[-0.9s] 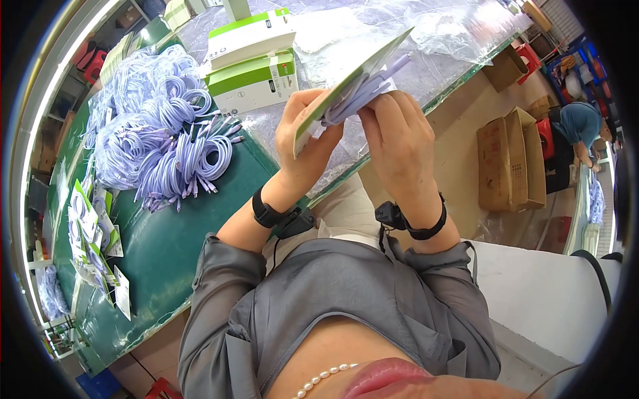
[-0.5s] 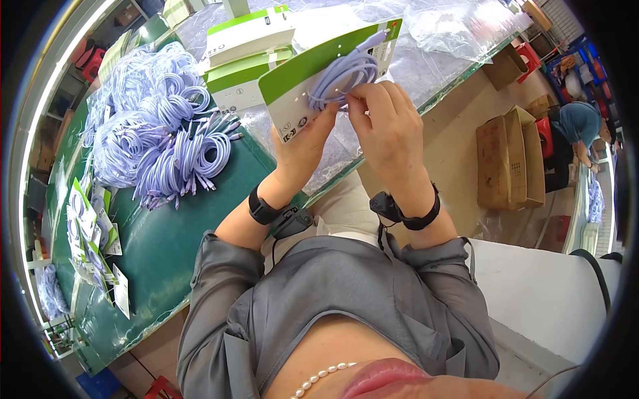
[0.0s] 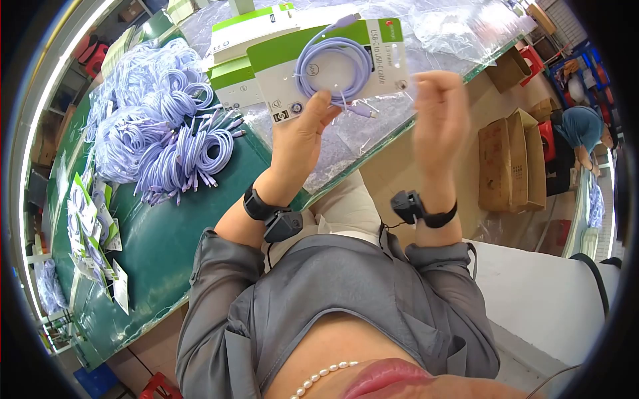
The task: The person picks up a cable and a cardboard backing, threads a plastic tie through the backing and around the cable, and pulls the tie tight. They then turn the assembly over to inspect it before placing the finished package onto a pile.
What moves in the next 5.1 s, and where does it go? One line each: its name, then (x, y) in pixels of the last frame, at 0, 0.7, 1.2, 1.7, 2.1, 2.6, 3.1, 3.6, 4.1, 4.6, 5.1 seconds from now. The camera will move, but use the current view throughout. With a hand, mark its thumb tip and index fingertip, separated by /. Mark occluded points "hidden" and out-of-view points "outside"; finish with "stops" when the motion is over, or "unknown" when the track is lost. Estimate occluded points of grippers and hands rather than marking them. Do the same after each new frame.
green-white backing card with coiled purple cable: (329, 70) (353, 87) (350, 80) (348, 79) (335, 73) (331, 70) (358, 87) (379, 96) (353, 93) (349, 87) (359, 107)
left hand: (323, 91)/(321, 77) (339, 108)/(341, 91) (335, 100)/(341, 85) (333, 102)/(338, 84) (336, 107)/(335, 83) (324, 97)/(330, 77) (352, 113)/(357, 95) (327, 125)/(346, 102) (324, 97)/(341, 96) (338, 104)/(342, 92) (352, 117)/(351, 103)
right hand: (410, 85)/(414, 76) (349, 114)/(361, 72) (378, 89)/(386, 70) (372, 117)/(369, 95) (365, 107)/(361, 94) (424, 94)/(432, 78) (354, 104)/(367, 73) (420, 66)/(403, 68) (396, 71)/(399, 60) (365, 118)/(368, 88) (373, 108)/(362, 88)

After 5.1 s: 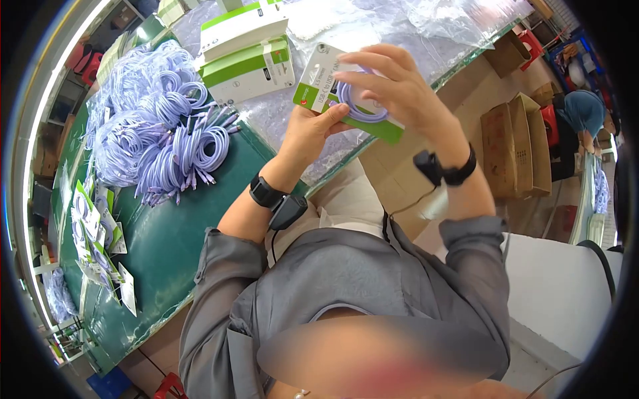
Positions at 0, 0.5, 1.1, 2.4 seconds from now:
green-white backing card with coiled purple cable: (350, 94) (377, 122) (341, 90) (337, 87)
left hand: (344, 104)/(342, 91) (356, 121)/(358, 108) (335, 100)/(335, 90) (332, 98)/(323, 79)
right hand: (365, 94)/(351, 73) (370, 118)/(363, 114) (358, 116)/(356, 104) (365, 102)/(362, 94)

